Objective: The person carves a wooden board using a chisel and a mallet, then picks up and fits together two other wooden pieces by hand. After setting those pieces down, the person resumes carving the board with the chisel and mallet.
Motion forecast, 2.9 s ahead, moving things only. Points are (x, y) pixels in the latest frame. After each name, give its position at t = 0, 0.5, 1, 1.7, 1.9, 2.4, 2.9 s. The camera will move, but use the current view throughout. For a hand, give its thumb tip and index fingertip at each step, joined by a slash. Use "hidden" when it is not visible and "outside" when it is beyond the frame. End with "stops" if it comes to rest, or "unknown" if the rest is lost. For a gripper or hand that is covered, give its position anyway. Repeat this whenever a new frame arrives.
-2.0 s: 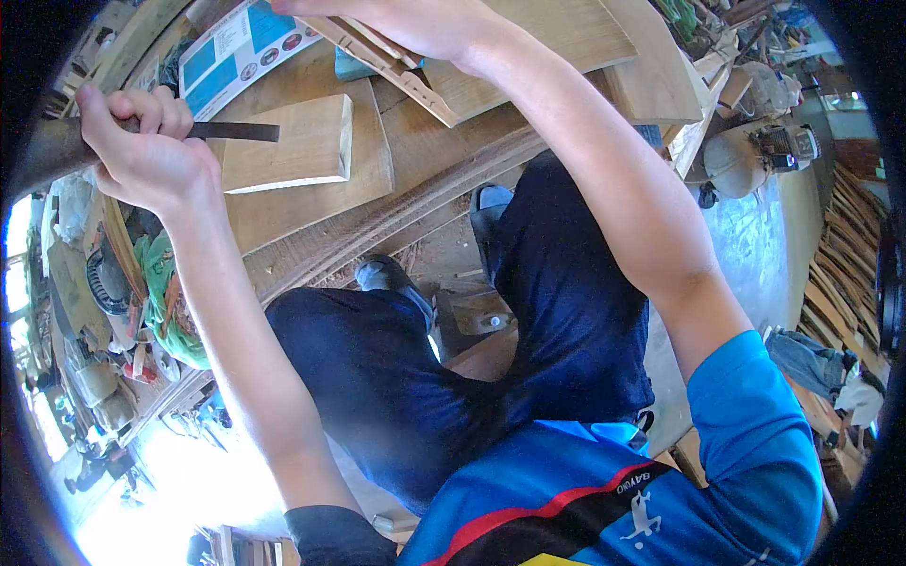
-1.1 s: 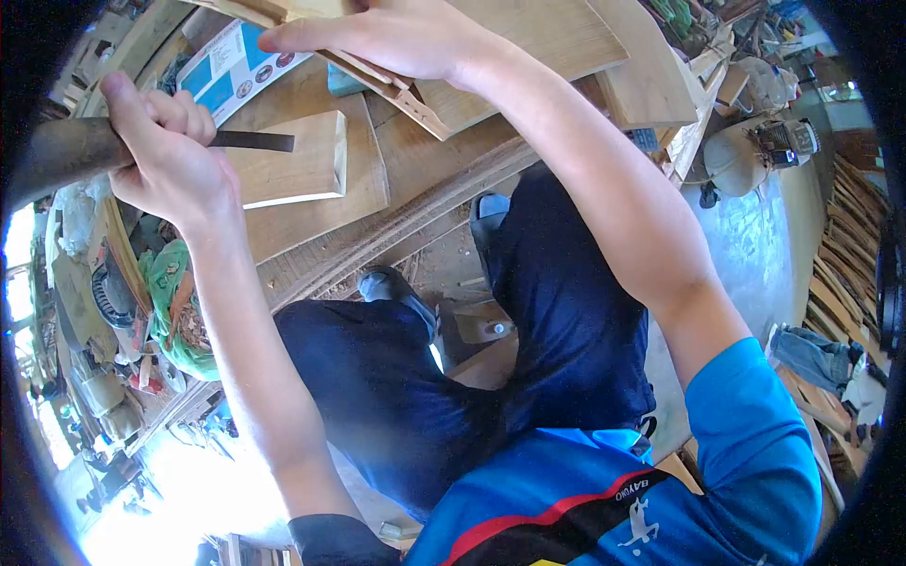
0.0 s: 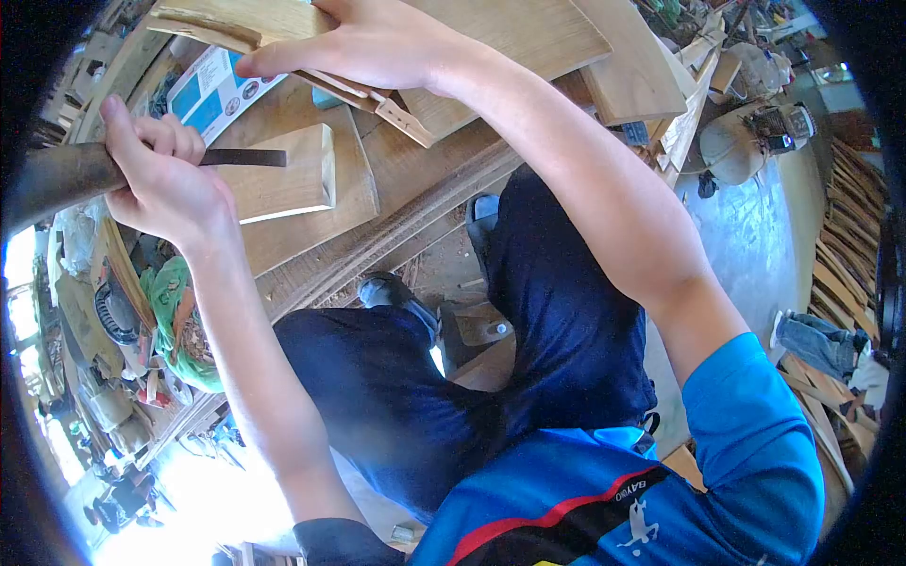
wood-handled chisel: (204, 157) (173, 132) (185, 142) (205, 152) (211, 150) stops
wooden block mallet: (280, 23) (282, 28) (277, 39) (273, 40) (274, 41) (276, 39) (281, 44)
left hand: (113, 95)/(142, 172) (152, 99)/(134, 102) (162, 83)/(141, 118) (161, 88)/(151, 116) (159, 85)/(164, 122) (164, 81)/(171, 118) (168, 76)/(166, 115)
right hand: (247, 90)/(294, 62) (260, 63)/(308, 47) (260, 64)/(296, 48) (261, 65)/(296, 49) (258, 71)/(288, 54) (262, 68)/(301, 55) (265, 81)/(292, 52)

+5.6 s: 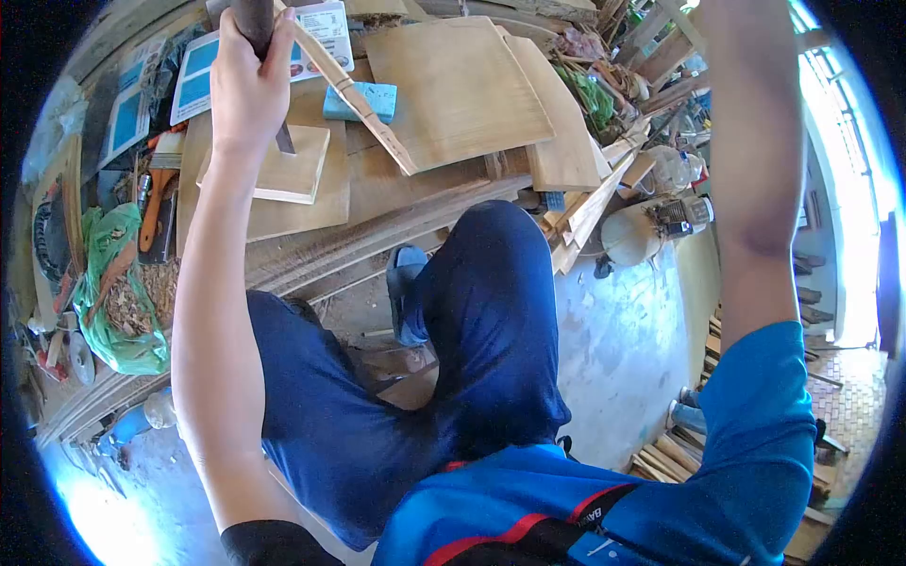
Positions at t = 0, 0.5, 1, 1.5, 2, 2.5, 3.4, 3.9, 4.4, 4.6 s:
wood-handled chisel: hidden hidden (257, 52) (197, 90) (251, 95) (288, 81) (293, 79) (282, 76) (256, 32) (237, 36)
wooden block mallet: hidden hidden hidden (393, 48) (366, 64) (395, 65) (390, 27) (370, 65) hidden hidden

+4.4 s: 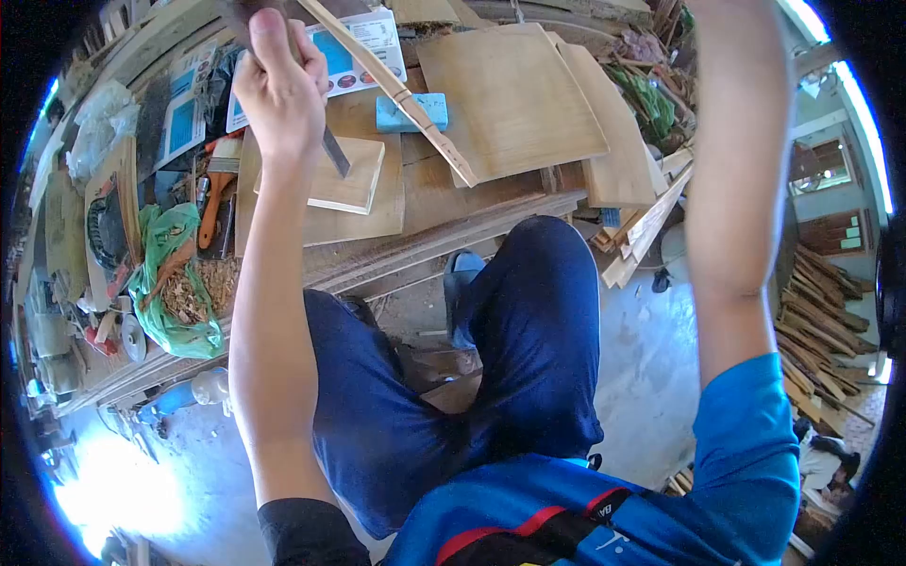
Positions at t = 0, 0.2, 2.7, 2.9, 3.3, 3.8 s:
wood-handled chisel: (293, 64) (275, 67) (297, 57) (309, 51) (288, 56) (252, 107)
wooden block mallet: hidden hidden outside outside outside (441, 36)
left hand: (254, 16)/(307, 47) (258, 20)/(310, 54) (288, 4)/(320, 64) (299, 4)/(329, 60) (258, 16)/(308, 56) (164, 80)/(207, 62)

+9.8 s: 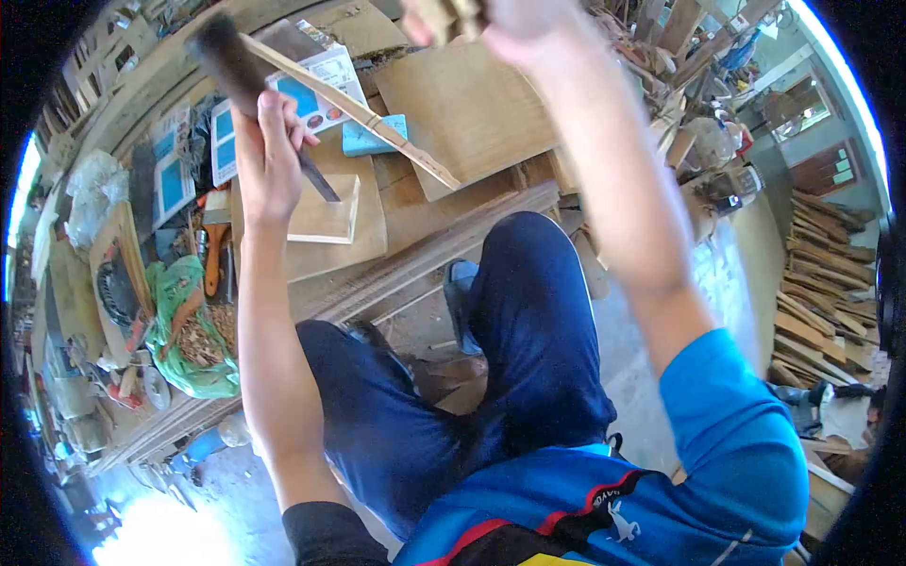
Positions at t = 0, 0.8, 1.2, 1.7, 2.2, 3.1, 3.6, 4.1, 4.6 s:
wood-handled chisel: hidden (249, 161) (241, 160) (272, 149) (259, 153) (264, 151) (266, 142) (289, 167) (286, 168)
wooden block mallet: hidden (362, 47) (341, 79) (352, 83) (352, 80) (352, 85) (372, 92) (357, 119) (354, 117)

